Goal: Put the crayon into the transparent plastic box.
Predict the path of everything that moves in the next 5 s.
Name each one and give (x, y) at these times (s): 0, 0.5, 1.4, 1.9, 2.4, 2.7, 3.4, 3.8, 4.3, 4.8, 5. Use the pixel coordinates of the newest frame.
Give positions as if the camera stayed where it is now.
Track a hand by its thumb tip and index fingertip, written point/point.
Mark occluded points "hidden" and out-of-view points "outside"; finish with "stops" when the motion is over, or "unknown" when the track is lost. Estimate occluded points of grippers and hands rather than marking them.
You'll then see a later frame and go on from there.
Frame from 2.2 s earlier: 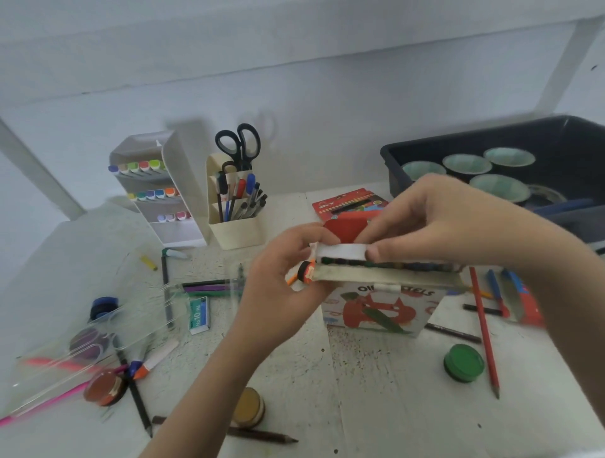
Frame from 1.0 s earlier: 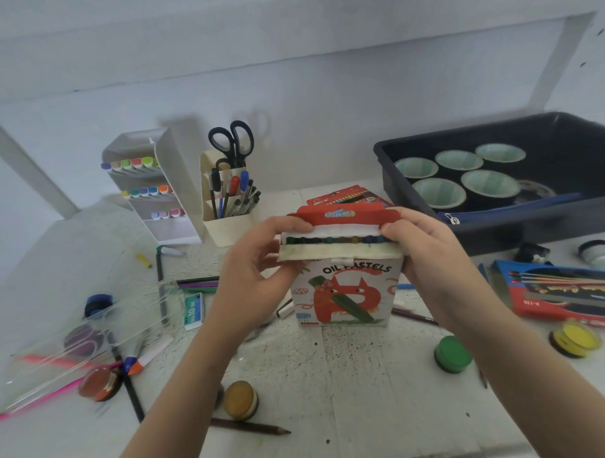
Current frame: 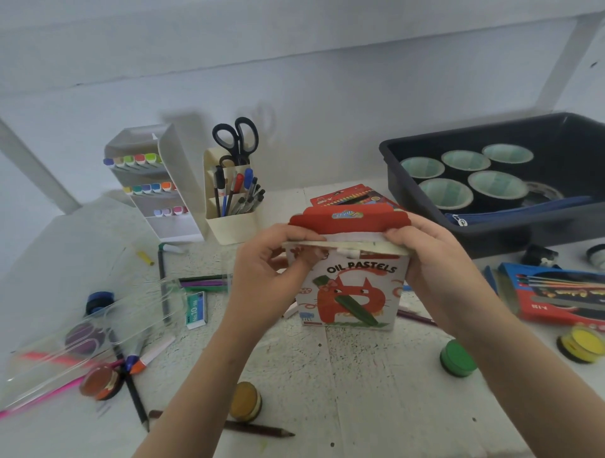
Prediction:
oil pastels box: (348, 276) (346, 270) (349, 269) (345, 274) (348, 276) (348, 278) (353, 278) (342, 264) (371, 271) outside outside
left hand: (322, 243)/(323, 233) (300, 231)/(298, 231) (300, 221)/(292, 217) (308, 224)/(309, 223) (314, 235)/(312, 235) (310, 231)/(304, 209) (311, 240)/(312, 224) (317, 250)/(314, 221) (330, 237)/(327, 224) (562, 277)/(517, 215) outside
right hand: (382, 225)/(365, 222) (419, 219)/(378, 210) (406, 212)/(391, 196) (392, 223)/(378, 211) (393, 230)/(383, 223) (390, 226)/(383, 204) (387, 211)/(377, 207) (372, 236)/(368, 218) (411, 268)/(407, 245) outside outside

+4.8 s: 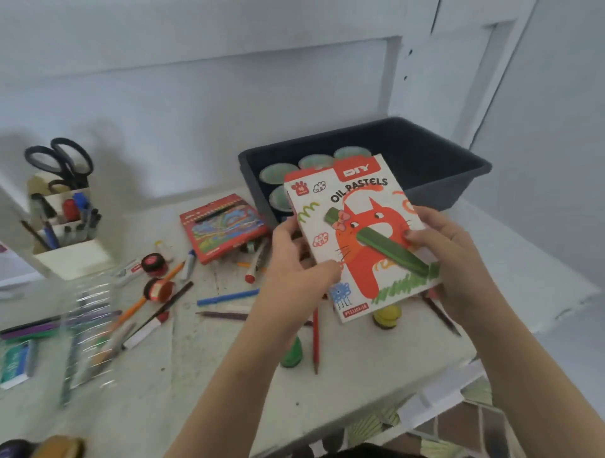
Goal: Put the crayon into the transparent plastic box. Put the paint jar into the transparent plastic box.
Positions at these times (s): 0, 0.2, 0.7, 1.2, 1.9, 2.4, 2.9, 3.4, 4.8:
oil pastels box: (361, 236) (481, 223) (556, 249) (523, 246) (502, 256) (518, 251) hidden hidden hidden
clear ridged plastic tray: (91, 335) (91, 335) (91, 335) (91, 335) (91, 335) (91, 335) (97, 337) (104, 339) (125, 380)
left hand: (339, 263)/(307, 214) (453, 252)/(442, 209) (567, 275)/(571, 253) (547, 269)/(528, 252) (461, 264)/(485, 237) (315, 288)/(332, 253) (56, 330)/(81, 289) outside outside
right hand: (400, 220)/(397, 211) (512, 205)/(510, 208) (565, 237)/(568, 235) (521, 243)/(525, 242) (502, 232)/(499, 226) (401, 249)/(390, 241) (166, 292)/(155, 277) (106, 325)/(118, 325) (120, 276)/(112, 262)

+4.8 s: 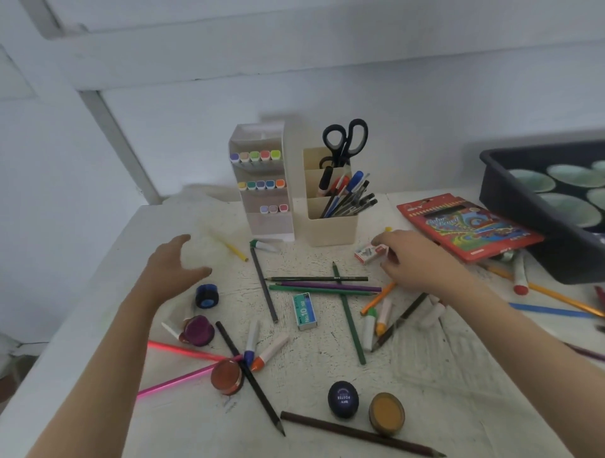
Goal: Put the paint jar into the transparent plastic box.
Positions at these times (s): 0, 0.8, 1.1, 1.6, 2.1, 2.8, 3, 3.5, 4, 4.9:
clear ridged plastic tray: (463, 364) (463, 364) (463, 364) (463, 364) (463, 364) (463, 364) (463, 364) (463, 364) (463, 364) (487, 380)
large transparent plastic case: (194, 260) (165, 286) stops
green and blue eraser: (304, 310) (262, 263) (261, 240) (267, 237) (265, 228) (264, 224) stops
white and red eraser: (370, 252) (326, 251) (287, 247) (276, 231) (278, 228) (280, 224) stops
left hand: (209, 271)/(192, 236) (268, 272)/(263, 241) (262, 246)/(262, 224) (260, 239)/(270, 228) (256, 232)/(263, 230) (255, 238)/(268, 225) (258, 239)/(268, 226) (254, 236)/(265, 231) (216, 256)/(227, 249) (422, 439)/(444, 368)
right hand: (384, 255)/(369, 240) (324, 256)/(320, 246) (288, 253)/(290, 250) (279, 232)/(277, 225) (273, 231)/(278, 227) (282, 244)/(279, 228) (286, 245)/(281, 224) (290, 245)/(284, 227) (294, 257)/(295, 248) (471, 388)/(465, 325)

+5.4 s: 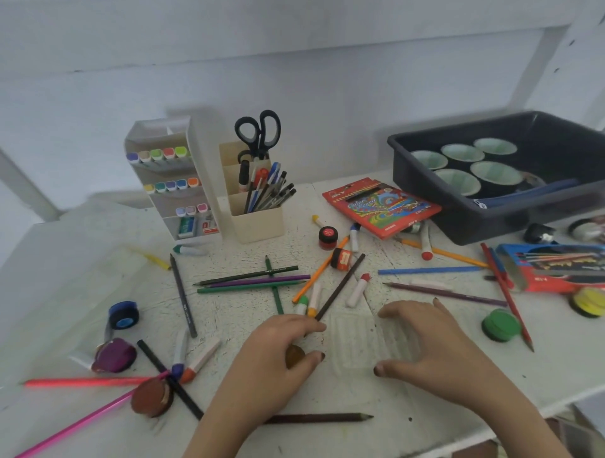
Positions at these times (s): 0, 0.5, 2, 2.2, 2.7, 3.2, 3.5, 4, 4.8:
clear ridged plastic tray: (378, 344) (380, 322) (385, 346) stops
red-tipped white crayon: (358, 291) (358, 291) (358, 291) (358, 291) (363, 278) (340, 339) (332, 356) (336, 365) (333, 363)
all-white crayon: (431, 286) hidden hidden hidden (431, 275) (371, 314) (341, 333) (342, 336) (347, 344)
left hand: (323, 352)/(333, 324) (346, 325)/(360, 314) (343, 310)/(346, 300) (354, 277)/(354, 275) (359, 272)/(356, 268) (343, 322)/(344, 314) (328, 322)/(331, 319) (334, 340)/(331, 324) (331, 338)/(329, 321)
right hand: (369, 372)/(374, 318) (388, 327)/(383, 317) (423, 279)/(418, 263) (433, 270)/(430, 265) (426, 273)/(430, 268) (373, 295)/(370, 288) (343, 307)/(336, 305) (341, 310)/(348, 304) (340, 318)/(333, 306)

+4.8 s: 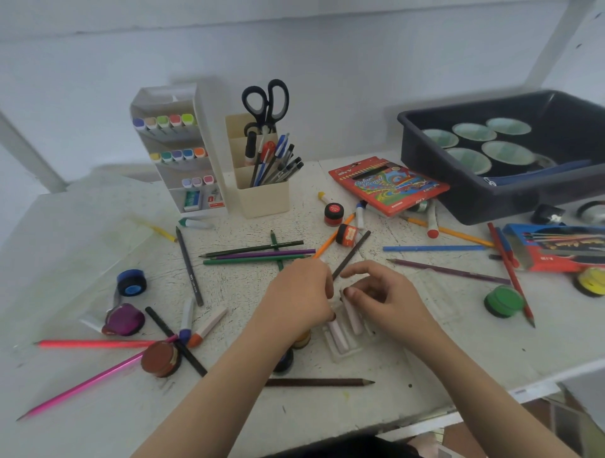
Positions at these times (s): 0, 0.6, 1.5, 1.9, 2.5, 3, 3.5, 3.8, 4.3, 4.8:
all-white crayon: (352, 314) (350, 328) (350, 332) (348, 327) stops
yellow-tipped white crayon: hidden hidden hidden (319, 274) (320, 280) (346, 291) (358, 323) stops
green-tipped white crayon: hidden hidden hidden (304, 288) (304, 289) (305, 279) (307, 272) (307, 267) (342, 275) (369, 292)
left hand: (336, 308)/(334, 292) (342, 322)/(335, 292) (341, 324)/(335, 287) (288, 261)/(296, 259) (311, 279)/(303, 273) (305, 279)/(302, 273) (311, 274)/(303, 267) (314, 270)/(307, 263) (343, 273)/(341, 258) (360, 277)/(364, 273)
right hand: (345, 289)/(339, 278) (335, 301)/(335, 296) (344, 326)/(342, 311) (344, 278)/(330, 275) (320, 274)/(313, 270) (340, 290)/(347, 292) (343, 297)/(361, 313) (342, 303)/(359, 311) (352, 268)/(350, 279) (363, 297)/(365, 295)

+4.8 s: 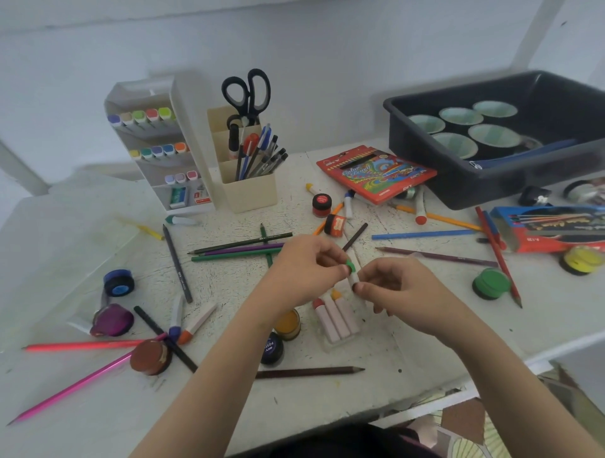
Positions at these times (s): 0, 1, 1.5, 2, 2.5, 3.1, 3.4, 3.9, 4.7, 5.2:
green-tipped white crayon: (355, 280) (360, 311) stops
blue-tipped white crayon: (348, 204) (348, 204) (348, 204) hidden hidden (320, 203) (324, 215) (312, 230) (304, 234) (310, 236)
black-tipped white crayon: hidden hidden hidden hidden hidden (367, 199) (384, 222) (370, 289) (362, 289) (360, 307)
left hand: (347, 266)/(350, 262) (335, 277)/(330, 279) (335, 254)/(337, 258) (350, 193)/(348, 195) (351, 195)/(346, 200) (318, 206)/(303, 223) (322, 221)/(314, 231) (310, 237)/(303, 251) (302, 240)/(297, 252) (308, 242)/(303, 251)
right hand: (351, 286)/(353, 284) (352, 293)/(362, 300) (365, 264)/(377, 275) (382, 245)/(385, 249) (391, 220)/(389, 214) (378, 202)/(383, 212) (387, 216)/(392, 217) (379, 301)/(391, 297) (355, 271)/(366, 290) (353, 290)/(364, 295)

